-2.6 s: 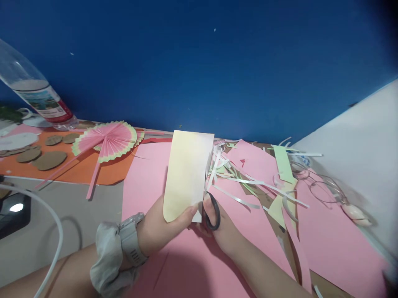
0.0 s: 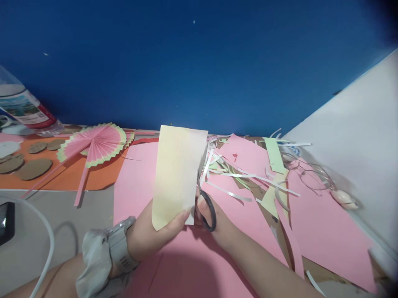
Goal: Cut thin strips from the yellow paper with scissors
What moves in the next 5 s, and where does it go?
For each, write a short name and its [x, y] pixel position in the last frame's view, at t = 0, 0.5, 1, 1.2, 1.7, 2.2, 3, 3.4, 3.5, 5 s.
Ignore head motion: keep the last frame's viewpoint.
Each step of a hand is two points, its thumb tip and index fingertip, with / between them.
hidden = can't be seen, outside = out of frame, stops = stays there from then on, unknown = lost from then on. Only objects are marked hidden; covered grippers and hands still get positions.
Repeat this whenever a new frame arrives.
left hand: [188, 210]/[194, 192] [187, 209]/[193, 193] [189, 208]/[196, 194] [190, 209]/[198, 198] [189, 210]/[197, 202] [189, 211]/[197, 201] [190, 211]/[194, 210] [191, 211]/[196, 202] [190, 209]/[194, 205] [191, 208]/[194, 215]
right hand: [198, 196]/[199, 215] [193, 195]/[190, 208] unknown

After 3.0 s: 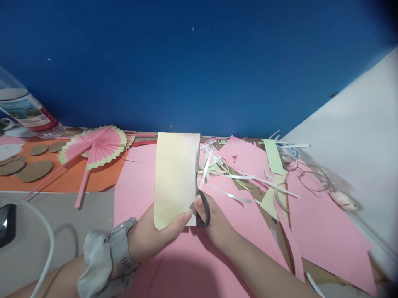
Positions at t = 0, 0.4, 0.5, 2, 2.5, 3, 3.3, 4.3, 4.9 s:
pale yellow paper sheet: [177, 178] [177, 178] [178, 177] [180, 175] [175, 184] [169, 193] stops
black-handled scissors: [198, 190] [198, 189] [199, 188] [200, 187] [204, 185] [190, 197] stops
left hand: [190, 212]/[194, 211] [191, 212]/[196, 203] [191, 210]/[194, 207] [191, 210]/[195, 217] unknown
right hand: [194, 193]/[176, 202] [196, 193]/[191, 213] [197, 192]/[191, 213] [194, 191]/[189, 213] [196, 191]/[183, 196] [184, 204]/[179, 217] [184, 205]/[173, 213] [183, 204]/[181, 217] [183, 204]/[182, 216]

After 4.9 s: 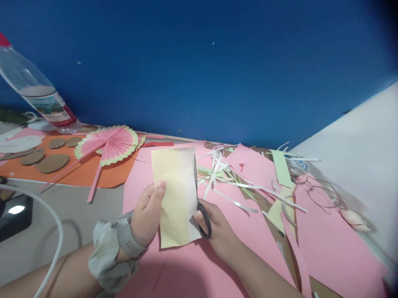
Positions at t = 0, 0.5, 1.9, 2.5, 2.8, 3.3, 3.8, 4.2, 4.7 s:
left hand: [168, 178]/[169, 196] [166, 179]/[169, 187] [166, 177]/[170, 194] [167, 178]/[173, 192] [169, 179]/[171, 193] [169, 179]/[172, 194] [167, 180]/[170, 194] [164, 177]/[173, 178] [174, 181]/[180, 182]

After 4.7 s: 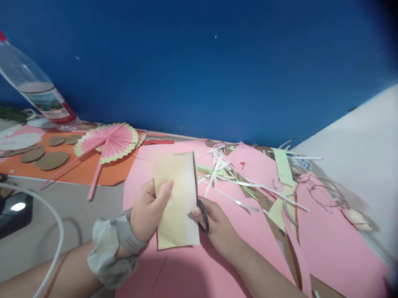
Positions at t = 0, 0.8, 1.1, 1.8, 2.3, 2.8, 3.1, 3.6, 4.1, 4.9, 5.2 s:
pale yellow paper sheet: [176, 200] [181, 209] [181, 210] [181, 210] [180, 212] stops
left hand: [174, 179]/[180, 180] [181, 185]/[187, 193] [181, 185]/[187, 196] [181, 185]/[186, 197] [178, 181]/[182, 195] stops
right hand: [189, 204]/[185, 217] [197, 200]/[179, 205] [197, 200]/[179, 204] [197, 200]/[179, 202] [196, 202]/[178, 204] [196, 202]/[178, 204] [195, 202]/[179, 207] [194, 203]/[179, 207] [194, 202]/[181, 208] [193, 203]/[181, 209] [193, 203]/[187, 213]

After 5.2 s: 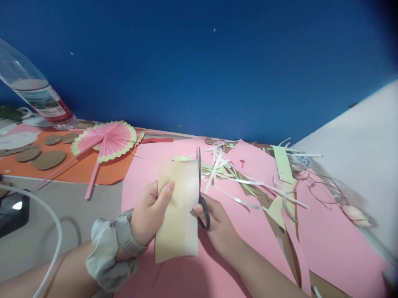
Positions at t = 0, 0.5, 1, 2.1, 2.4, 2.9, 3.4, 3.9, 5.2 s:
pale yellow paper sheet: [177, 209] [177, 209] [177, 211] [180, 215] [180, 215] [179, 216] [179, 219] [179, 219] [171, 193]
left hand: [175, 181]/[182, 192] [175, 181]/[183, 192] [174, 181]/[180, 192] [181, 184]/[184, 201] [182, 184]/[178, 203] [181, 184]/[181, 203] [182, 185]/[179, 203] [181, 184]/[178, 203] [163, 169]/[176, 172]
right hand: [192, 201]/[186, 212] [192, 201]/[194, 215] [194, 201]/[193, 214] [198, 197]/[191, 212] [198, 198]/[190, 211] [197, 197]/[193, 212] [199, 198]/[193, 211] [198, 197]/[193, 210] [185, 207]/[188, 204]

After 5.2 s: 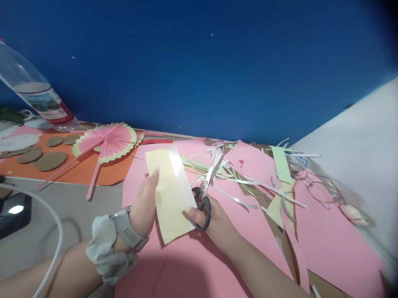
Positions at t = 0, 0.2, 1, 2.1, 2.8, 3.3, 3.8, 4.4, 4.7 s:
pale yellow paper sheet: [170, 193] [178, 187] [164, 172] [161, 164] [161, 166] [163, 167] [169, 160] [144, 133] [150, 136]
black-handled scissors: [205, 190] [212, 182] [214, 186] [218, 187] [214, 182] [214, 183] [221, 181] [192, 201] [189, 205]
left hand: [163, 169]/[176, 172] [191, 190]/[195, 190] [180, 176]/[189, 179] [172, 172]/[172, 166] [180, 179]/[180, 171] [180, 180]/[181, 173] [189, 189]/[195, 184] [178, 177]/[175, 181] [179, 180]/[172, 195]
right hand: [185, 206]/[187, 204] [194, 193]/[191, 194] [191, 192]/[197, 198] [197, 192]/[196, 200] [195, 190]/[198, 200] [196, 191]/[199, 202] [197, 187]/[202, 199] [194, 213]/[176, 213] [192, 226]/[175, 221]

